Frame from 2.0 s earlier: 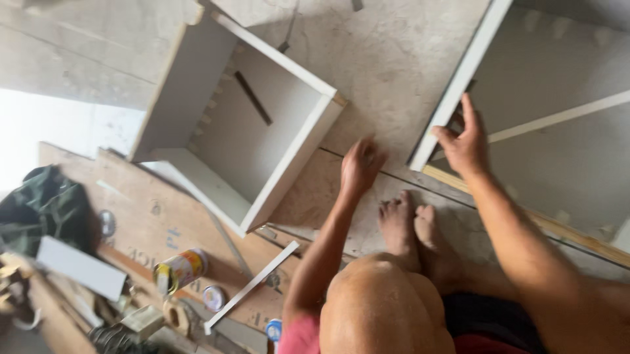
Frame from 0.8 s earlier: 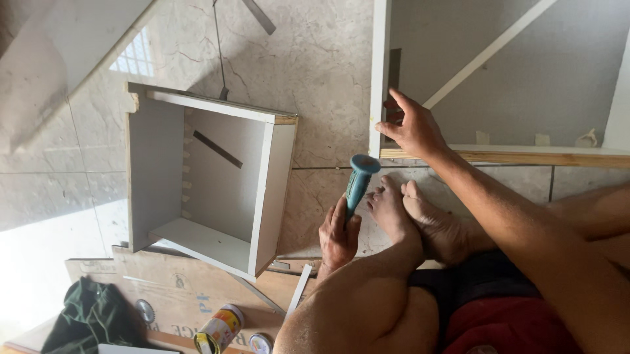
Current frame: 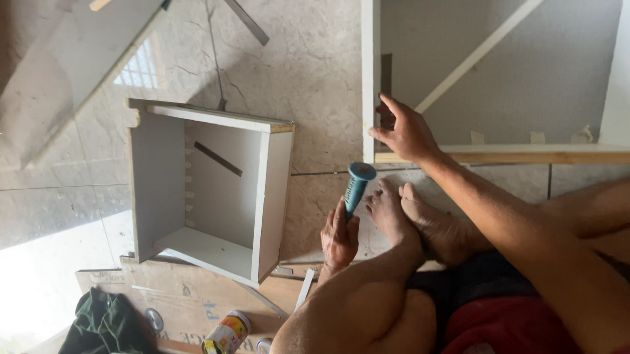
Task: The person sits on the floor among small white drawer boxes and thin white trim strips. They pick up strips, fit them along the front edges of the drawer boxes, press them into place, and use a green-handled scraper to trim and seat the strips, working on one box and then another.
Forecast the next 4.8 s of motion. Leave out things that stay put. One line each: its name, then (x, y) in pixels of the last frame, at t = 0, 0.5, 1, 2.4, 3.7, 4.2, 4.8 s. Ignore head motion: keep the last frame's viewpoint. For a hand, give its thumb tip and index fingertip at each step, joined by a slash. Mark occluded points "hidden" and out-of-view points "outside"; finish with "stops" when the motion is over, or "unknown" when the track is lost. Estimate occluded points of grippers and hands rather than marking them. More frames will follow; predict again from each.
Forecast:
green-handled chisel scraper: (354, 194) (348, 183) (351, 164) (350, 44) outside outside (352, 47)
left hand: (355, 216)/(343, 197) (350, 208)/(337, 188) (348, 192)/(335, 170) (349, 67)/(333, 40) (354, 0)/outside (349, 12)/outside (351, 73)/(336, 45)
right hand: (364, 127)/(378, 87) (368, 127)/(380, 90) (380, 110)/(381, 86) (389, 117)/(383, 92) (390, 129)/(381, 104) (391, 128)/(382, 102) (393, 125)/(385, 98)

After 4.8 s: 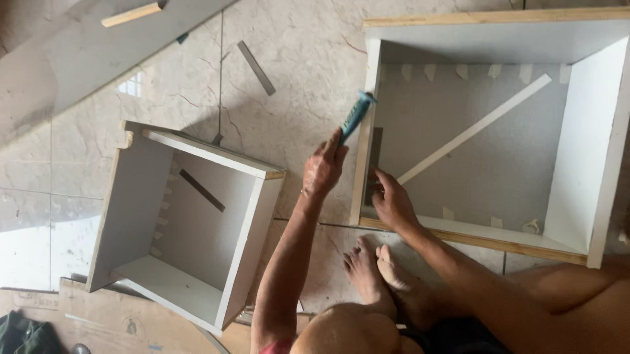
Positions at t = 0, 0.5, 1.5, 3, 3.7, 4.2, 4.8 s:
green-handled chisel scraper: (352, 122) (345, 156) (347, 231) (314, 223) (308, 230) (312, 248) (312, 248)
left hand: (348, 142)/(339, 118) (344, 179)/(334, 156) (345, 253)/(335, 232) (320, 242)/(311, 228) (323, 244)/(317, 233) (356, 220)/(348, 208) (373, 226)/(364, 206)
right hand: (377, 191)/(373, 166) (386, 191)/(382, 162) (394, 183)/(391, 154) (415, 198)/(416, 171) (419, 209)/(423, 181) (492, 234)/(496, 208) (487, 232)/(491, 210)

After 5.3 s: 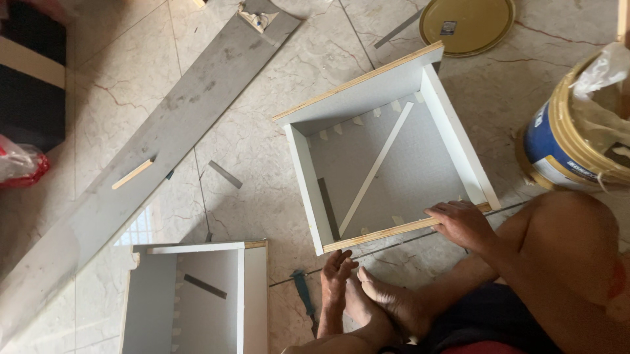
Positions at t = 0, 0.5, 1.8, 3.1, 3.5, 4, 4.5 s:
left hand: (348, 261)/(339, 249) (353, 259)/(344, 248) (355, 262)/(344, 248) (387, 284)/(380, 258) (391, 296)/(382, 270) (384, 285)/(378, 261) (384, 286)/(378, 263)
right hand: (434, 228)/(427, 210) (438, 226)/(432, 210) (439, 226)/(433, 210) (461, 219)/(458, 199) (466, 214)/(464, 194) (456, 217)/(453, 197) (456, 218)/(453, 198)

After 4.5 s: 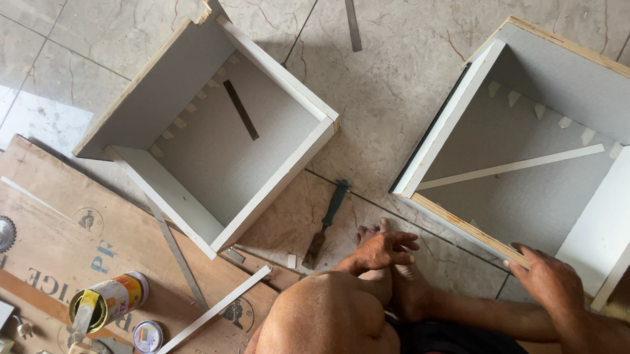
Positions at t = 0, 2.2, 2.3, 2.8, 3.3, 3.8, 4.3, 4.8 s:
small white drawer box with notched front: (212, 133) (212, 133) (215, 130) (211, 132) (213, 132) (217, 130) (220, 128) (224, 127)
left hand: (411, 260)/(417, 238) (284, 173)/(270, 151) (283, 172)/(273, 154) (283, 175)/(277, 168) (282, 175)/(275, 164) (283, 175)/(274, 163) (284, 177)/(273, 161) (271, 189)/(260, 164)
right hand: (507, 264)/(518, 249) (487, 252)/(495, 238) (490, 254)/(498, 240) (493, 257)/(500, 242) (492, 258)/(500, 243) (489, 252)/(498, 241) (488, 255)/(490, 245) (400, 238)/(363, 239)

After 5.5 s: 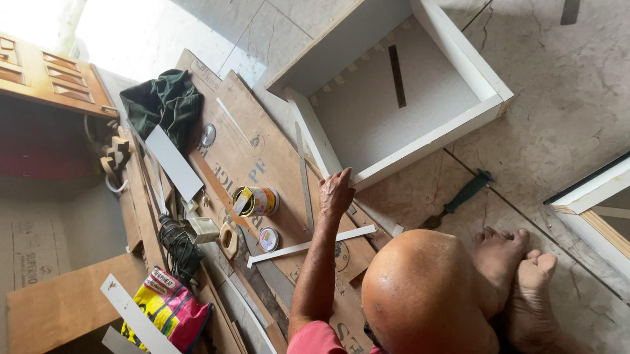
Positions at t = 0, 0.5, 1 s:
small white drawer box with notched front: (389, 88) (390, 95) (402, 106)
left hand: (354, 189)/(349, 165) (351, 186)/(352, 172) (371, 188)/(371, 169)
right hand: (552, 249)/(491, 236) (515, 252)/(478, 249) (518, 288)/(515, 283)

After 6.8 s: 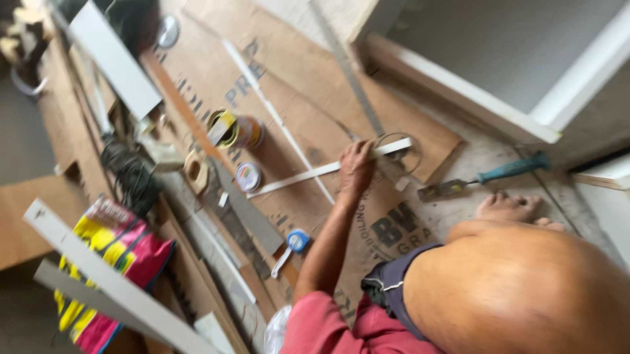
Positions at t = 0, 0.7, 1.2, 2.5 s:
thin white trim strip: (330, 168) (518, 117) (427, 17) outside
left hand: (373, 161)/(373, 142) (566, 132)/(595, 118) (461, 14)/outside outside

